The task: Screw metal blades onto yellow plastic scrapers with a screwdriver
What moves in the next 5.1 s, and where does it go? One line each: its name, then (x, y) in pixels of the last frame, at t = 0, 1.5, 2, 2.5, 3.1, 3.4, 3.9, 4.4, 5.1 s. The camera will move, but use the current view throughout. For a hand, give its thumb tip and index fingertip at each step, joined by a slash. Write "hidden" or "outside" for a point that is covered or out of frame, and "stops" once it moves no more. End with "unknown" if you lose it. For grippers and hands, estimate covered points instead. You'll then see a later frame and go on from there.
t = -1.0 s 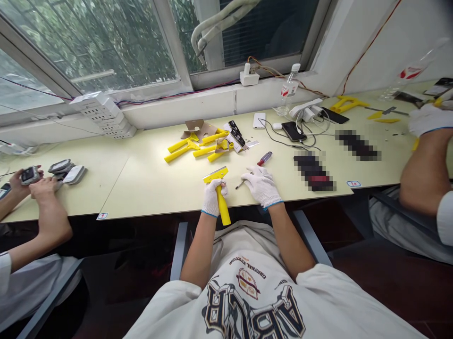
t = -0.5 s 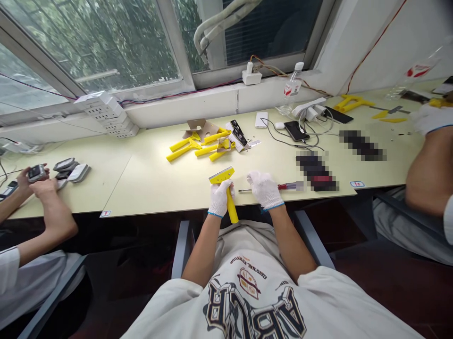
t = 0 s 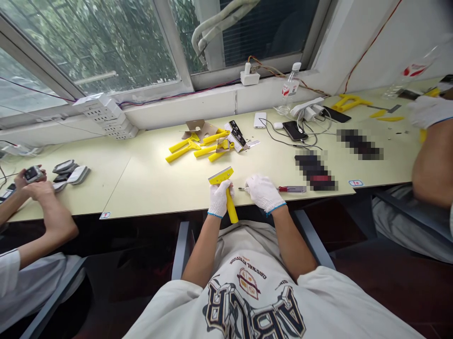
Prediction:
yellow plastic scraper with metal blade: (226, 192) (234, 197) (236, 198) (235, 198) (234, 197) (234, 197) (233, 196) (226, 189) (217, 190)
red-handled screwdriver: (275, 189) (282, 197) (286, 195) (268, 189) (292, 190) (282, 180) (256, 171) (256, 173) (263, 183)
left hand: (231, 181)/(231, 185) (241, 188)/(243, 192) (243, 189)/(244, 189) (243, 188)/(244, 191) (241, 187)/(242, 191) (241, 187)/(242, 191) (240, 185)/(241, 189) (234, 177)/(235, 181) (226, 181)/(227, 184)
right hand: (245, 189)/(250, 187) (251, 184)/(246, 180) (252, 185)/(250, 183) (255, 178)/(253, 184) (307, 184)/(295, 189) (281, 173)/(269, 171) (253, 171)/(250, 179) (256, 174)/(248, 173) (266, 185)/(261, 179)

